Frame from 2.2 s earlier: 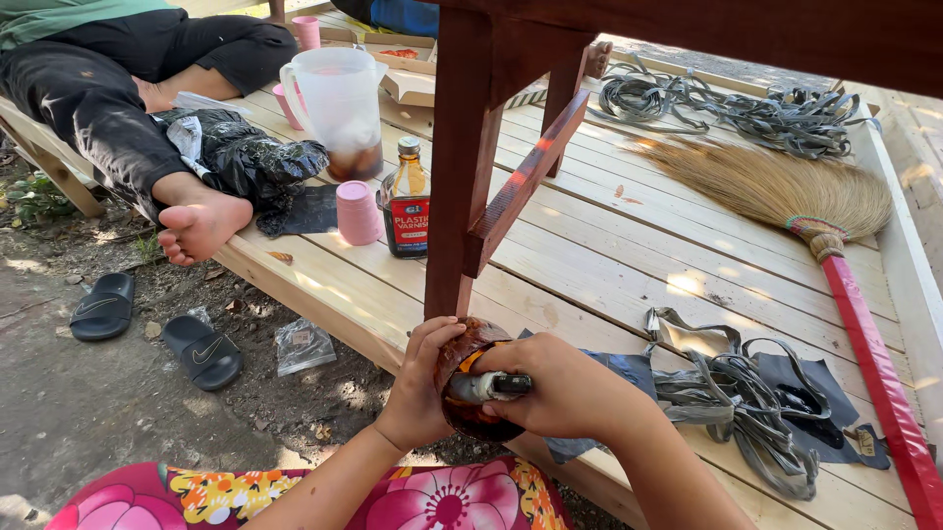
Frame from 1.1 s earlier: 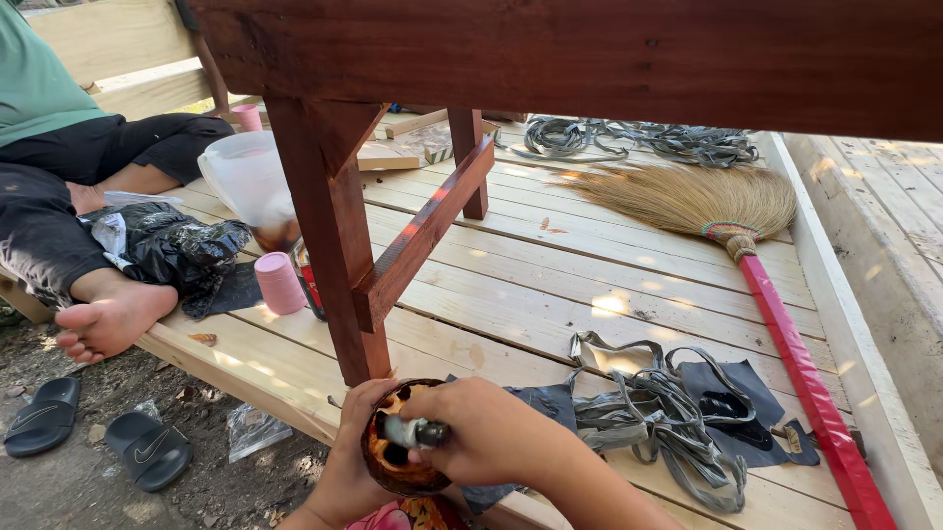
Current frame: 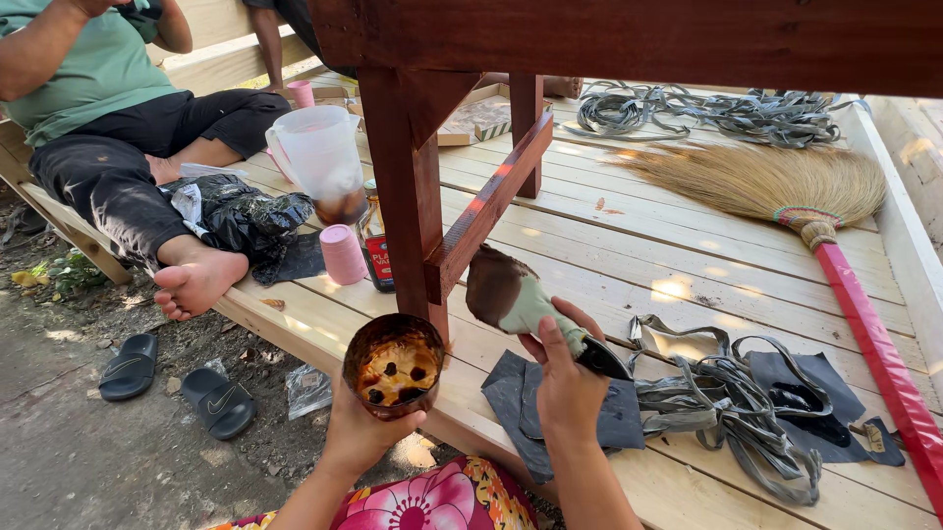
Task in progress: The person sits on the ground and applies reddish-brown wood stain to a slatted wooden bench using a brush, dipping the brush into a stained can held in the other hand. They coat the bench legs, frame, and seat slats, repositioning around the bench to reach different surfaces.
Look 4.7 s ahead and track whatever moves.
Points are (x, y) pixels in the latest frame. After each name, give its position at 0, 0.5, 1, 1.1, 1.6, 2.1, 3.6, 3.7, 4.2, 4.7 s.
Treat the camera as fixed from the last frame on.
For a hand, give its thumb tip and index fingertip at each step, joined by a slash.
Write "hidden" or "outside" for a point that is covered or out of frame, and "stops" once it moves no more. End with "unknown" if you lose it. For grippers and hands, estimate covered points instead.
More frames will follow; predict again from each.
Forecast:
stained varnish can: (395, 367) (328, 365) (327, 363) (335, 362) (340, 361) (404, 382) (489, 371) (488, 371) (489, 366) (492, 363)
paintbrush with pale green and black handle: (536, 311) (471, 331) (476, 321) (467, 360) (471, 356) (526, 315) (579, 152) (573, 153) (554, 218) (567, 216)
left hand: (423, 412)/(372, 355) (369, 407)/(337, 362) (371, 408)/(342, 364) (379, 409)/(350, 362) (383, 405)/(352, 357) (437, 431)/(409, 374) (487, 386)/(454, 340) (489, 391)/(455, 345) (495, 416)/(451, 354) (499, 410)/(455, 348)
right hand: (549, 321)/(554, 304) (459, 351)/(473, 332) (463, 335)/(477, 318) (462, 375)/(473, 355) (469, 375)/(482, 352) (521, 334)/(533, 320) (568, 131)/(583, 132) (561, 139)/(575, 134) (552, 221)/(562, 211) (568, 224)/(578, 211)

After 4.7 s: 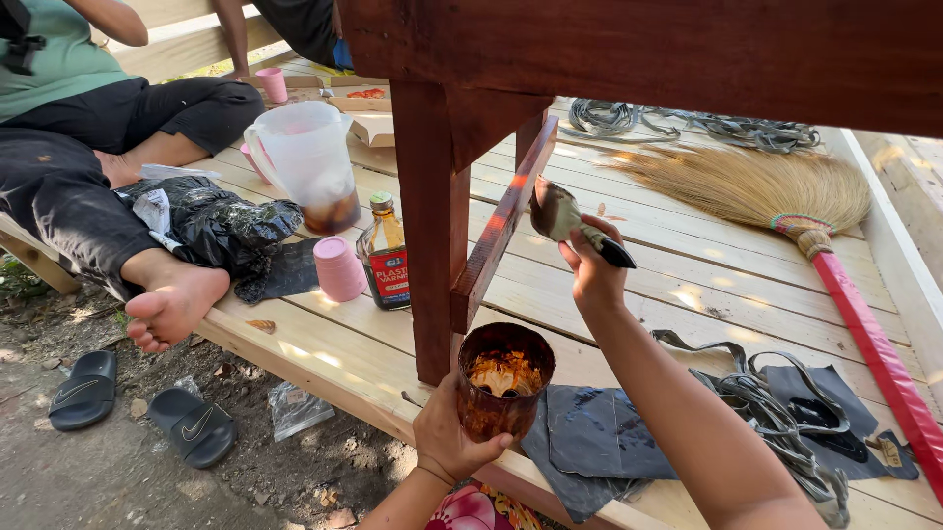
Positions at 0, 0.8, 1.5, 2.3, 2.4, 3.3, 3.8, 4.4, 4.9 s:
stained varnish can: (502, 381) (513, 395) (527, 377) (501, 418) (478, 420) (400, 362) (354, 378) (2, 178) outside
paintbrush with pale green and black handle: (572, 224) (583, 145) (585, 264) (613, 421) (555, 440) (390, 389) (308, 422) outside hidden
left hand: (513, 432)/(461, 366) (519, 448)/(467, 377) (530, 435)/(481, 361) (496, 473)/(465, 369) (468, 468)/(444, 363) (390, 411)/(371, 323) (348, 435)/(327, 311) (34, 257)/(31, 45) outside
right hand: (573, 233)/(583, 219) (573, 129)/(589, 118) (593, 272)/(594, 256) (613, 440)/(615, 404) (542, 467)/(543, 430) (390, 417)/(375, 377) (354, 471)/(302, 419) unknown

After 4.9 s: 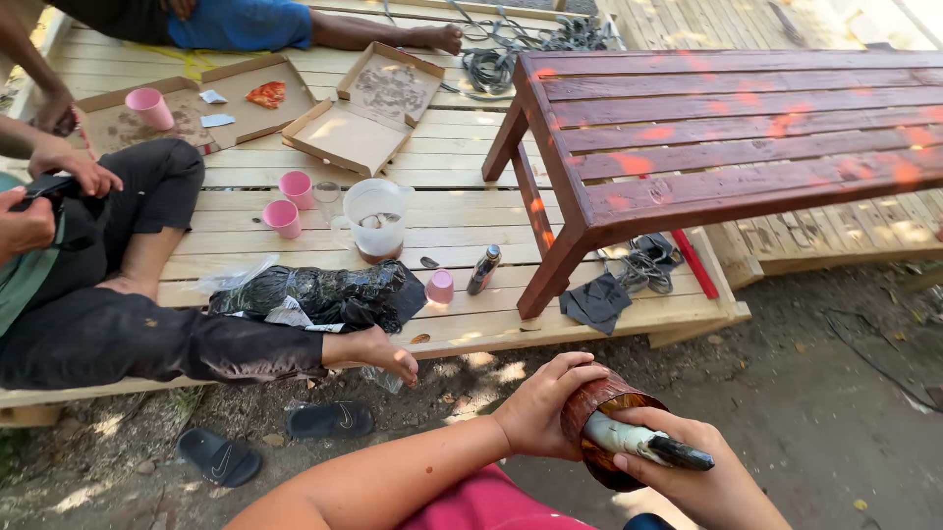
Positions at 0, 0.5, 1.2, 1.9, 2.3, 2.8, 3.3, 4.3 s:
stained varnish can: (607, 421) (551, 501) (405, 402) (420, 364) (398, 341) (382, 355) (471, 371) (779, 416)
paintbrush with pale green and black handle: (637, 440) outside (422, 432) (415, 423) (384, 376) (367, 388) (441, 403) (846, 458)
left hand: (591, 455)/(605, 368) outside/(559, 438) (372, 414)/(418, 337) (370, 399)/(425, 314) (355, 370)/(405, 288) (344, 379)/(395, 295) (430, 394)/(485, 314) (742, 470)/(774, 381)
right hand: (613, 454)/(611, 415) outside/(561, 514) (394, 426)/(425, 402) (398, 423)/(419, 389) (369, 398)/(384, 356) (348, 405)/(373, 362) (420, 422)/(442, 377) (824, 456)/(856, 450)

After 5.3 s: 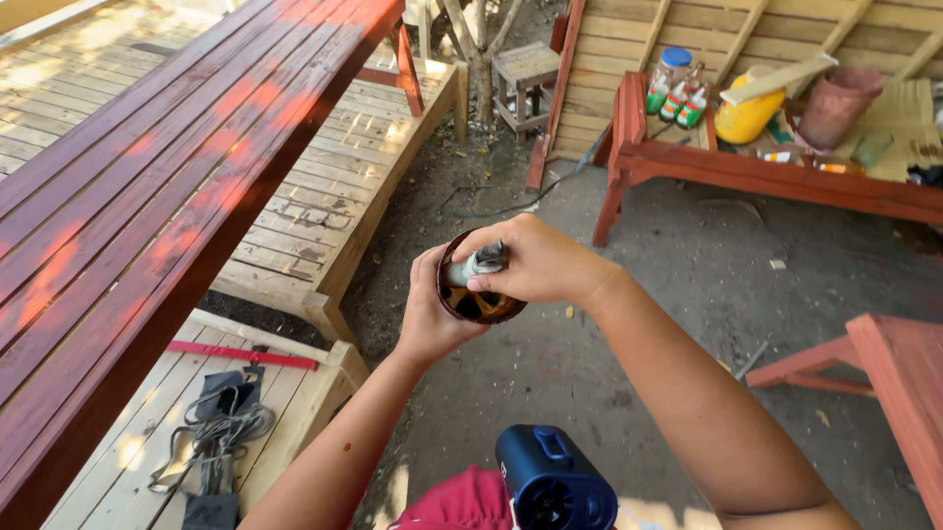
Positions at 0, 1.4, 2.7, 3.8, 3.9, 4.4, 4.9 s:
stained varnish can: (480, 280) (448, 52) (401, 119) (405, 113) stops
paintbrush with pale green and black handle: (474, 265) (455, 30) (406, 109) (420, 98) (420, 92) (410, 67) (395, 67)
left hand: (489, 316)/(452, 244) (461, 74)/(427, 42) (410, 132)/(384, 108) stops
right hand: (472, 287)/(459, 259) (460, 37)/(451, 28) (409, 114)/(401, 108) (423, 103)/(418, 94) (423, 100)/(418, 90) (413, 76)/(410, 64) (402, 82)/(390, 75)

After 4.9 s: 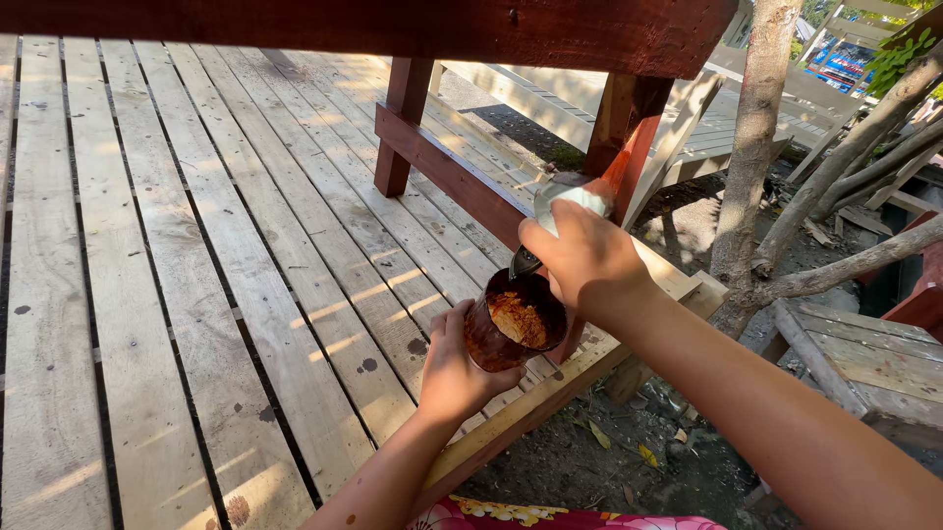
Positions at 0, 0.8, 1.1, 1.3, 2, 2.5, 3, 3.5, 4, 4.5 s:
paintbrush with pale green and black handle: (560, 215) (606, 157) (623, 183) (623, 216) (554, 247) (637, 240) (631, 219) (670, 179) (642, 177) (646, 207)
right hand: (557, 259)/(536, 227) (587, 178)/(601, 164) (609, 193)/(627, 177) (623, 201)/(643, 183) (557, 271)/(542, 237) (613, 257)/(648, 243) (612, 227)/(642, 230) (661, 183)/(688, 194) (610, 203)/(626, 185) (634, 215)/(650, 198)

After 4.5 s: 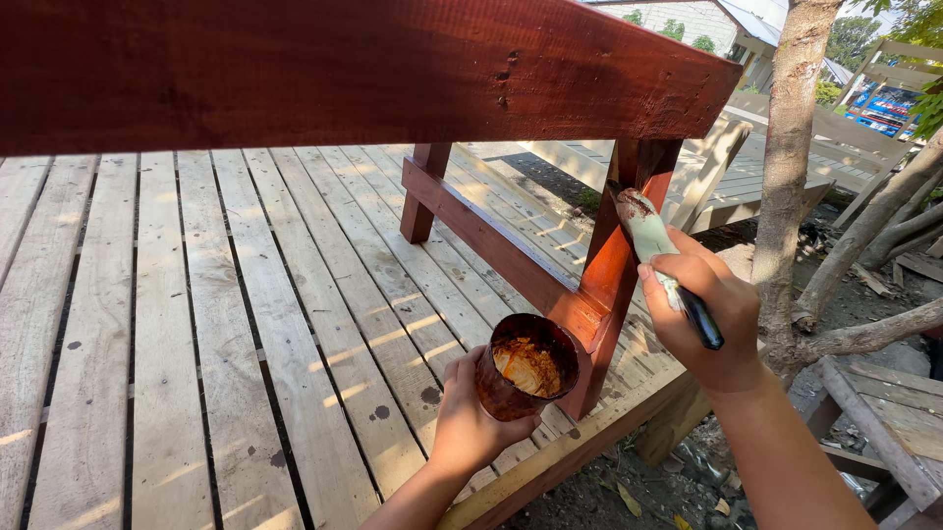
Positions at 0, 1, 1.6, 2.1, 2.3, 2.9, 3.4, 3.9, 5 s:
stained varnish can: (525, 367) (505, 352) (533, 398) (537, 409) (522, 376) (487, 342) (491, 342) (458, 325) (407, 309)
paintbrush with pale green and black handle: (660, 262) (591, 237) (552, 376) (540, 396) (551, 357) (587, 372) (560, 359) (545, 364) (550, 374)
left hand: (535, 422)/(481, 350) (520, 404)/(463, 340) (538, 434)/(497, 347) (541, 442)/(507, 351) (520, 423)/(486, 345) (499, 391)/(438, 335) (503, 394)/(441, 335) (483, 365)/(412, 329) (442, 347)/(362, 325)
right hand: (648, 270)/(663, 253) (585, 288)/(572, 253) (548, 408)/(539, 380) (530, 436)/(523, 407) (552, 387)/(546, 352) (577, 384)/(581, 363) (549, 380)/(554, 358) (544, 380)/(545, 357) (530, 408)/(519, 397)

